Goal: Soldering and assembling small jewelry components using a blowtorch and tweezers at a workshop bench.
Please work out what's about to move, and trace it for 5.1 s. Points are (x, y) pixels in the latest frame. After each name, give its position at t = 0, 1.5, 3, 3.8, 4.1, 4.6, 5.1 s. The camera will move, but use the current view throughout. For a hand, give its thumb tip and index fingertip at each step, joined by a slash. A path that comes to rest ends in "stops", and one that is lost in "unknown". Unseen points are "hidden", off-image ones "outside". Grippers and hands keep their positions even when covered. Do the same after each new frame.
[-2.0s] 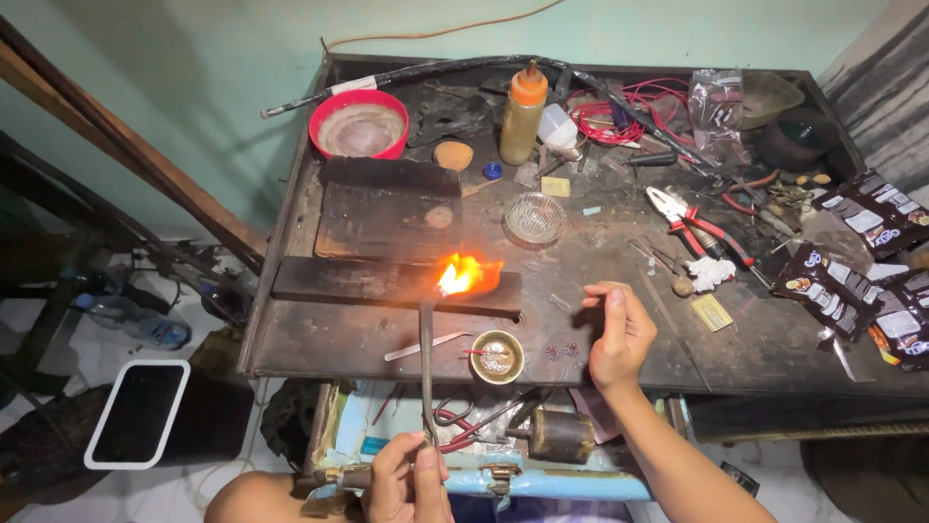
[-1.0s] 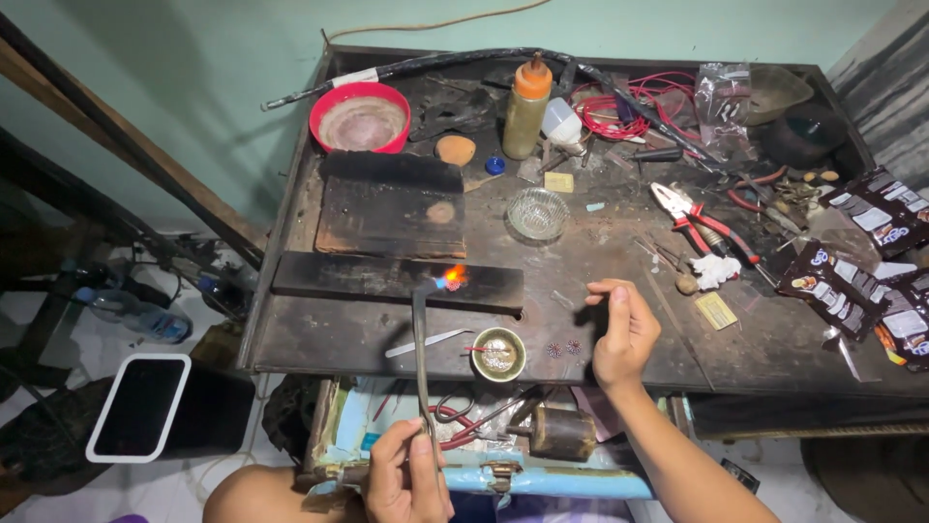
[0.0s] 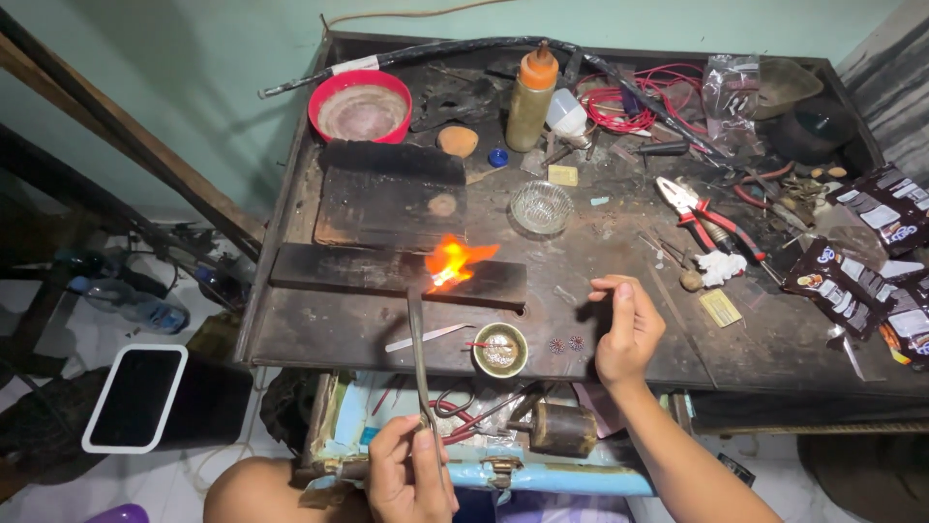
metal blowtorch with black hose: (422, 389) (424, 385) (424, 388) (424, 385) (424, 385) (400, 383) (445, 382)
left hand: (423, 436)/(420, 420) (423, 434)/(421, 416) (424, 436)/(424, 419) (423, 435)/(423, 415) (424, 434)/(422, 416) (392, 422)/(391, 404) (446, 428)/(444, 412)

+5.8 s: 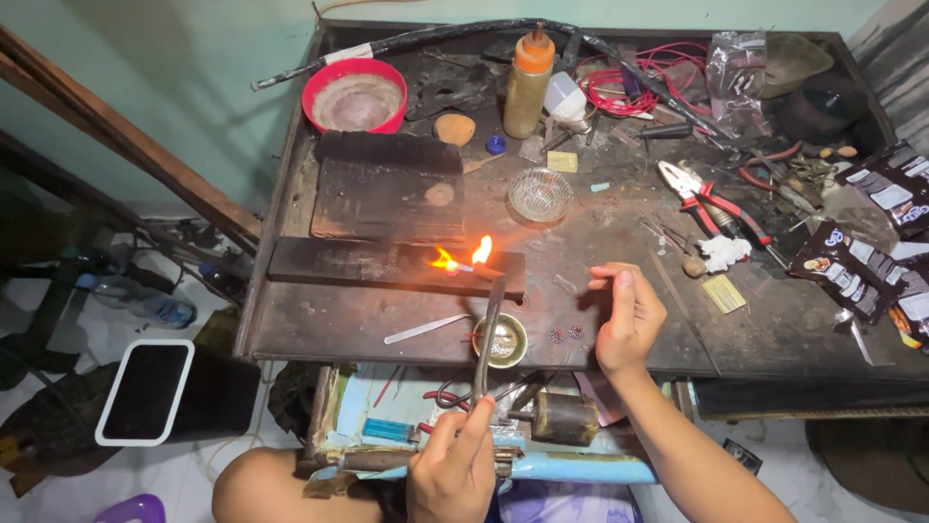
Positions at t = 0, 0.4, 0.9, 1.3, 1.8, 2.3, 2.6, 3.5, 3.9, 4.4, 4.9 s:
metal blowtorch with black hose: (482, 372) (483, 371) (483, 373) (451, 370) (440, 369) (452, 366) (433, 363) (412, 350) (418, 354) (421, 359) (427, 360)
left hand: (477, 420)/(492, 404) (478, 423)/(492, 404) (482, 424)/(491, 408) (449, 420)/(446, 402) (438, 419)/(434, 400) (447, 417)/(448, 398) (428, 410)/(428, 390) (400, 393)/(407, 374) (405, 403)/(412, 383) (413, 407)/(418, 388) (418, 407)/(420, 389)

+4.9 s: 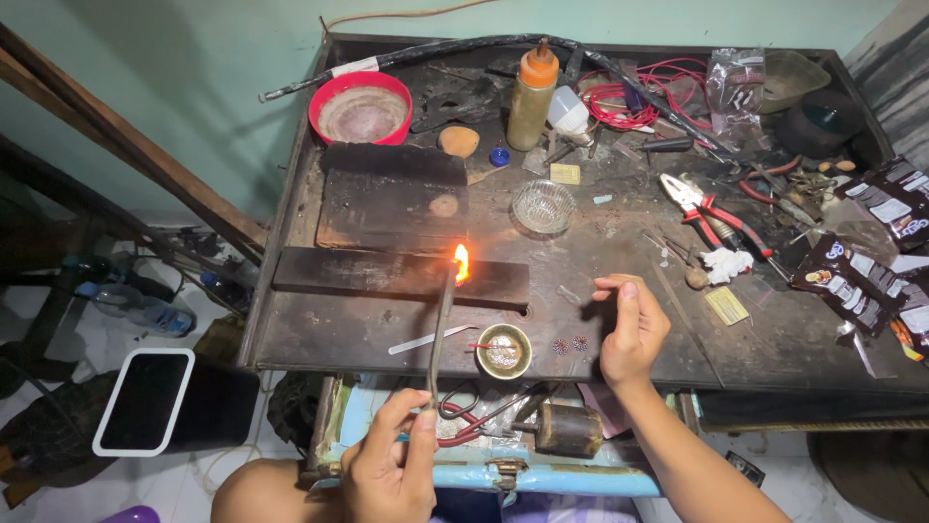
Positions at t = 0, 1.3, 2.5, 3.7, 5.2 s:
metal blowtorch with black hose: (433, 369) (398, 346) (460, 373) (482, 380) (415, 371)
left hand: (424, 416)/(426, 398) (380, 381)/(389, 365) (455, 430)/(467, 407) (475, 437)/(489, 417) (406, 418)/(413, 395)

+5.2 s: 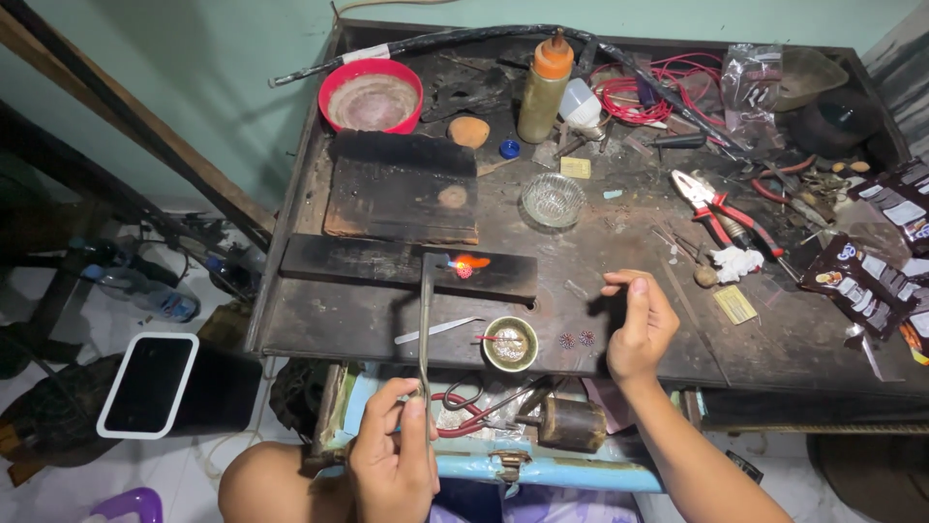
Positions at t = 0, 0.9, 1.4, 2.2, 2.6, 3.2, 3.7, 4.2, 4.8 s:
metal blowtorch with black hose: (422, 360) (400, 348) (402, 342) (72, 287) (212, 182) hidden hidden hidden hidden
silver tweezers: (437, 328) (437, 328) (437, 328) (437, 328) (437, 328) (437, 328) (437, 328) (447, 331) (422, 270)
left hand: (413, 406)/(420, 384) (385, 383)/(391, 371) (385, 375)/(390, 364) (61, 297)/(37, 254) (200, 200)/(206, 205) (256, 242)/(253, 246) (225, 299)/(207, 300) (438, 333)/(438, 335) (420, 274)/(424, 279)

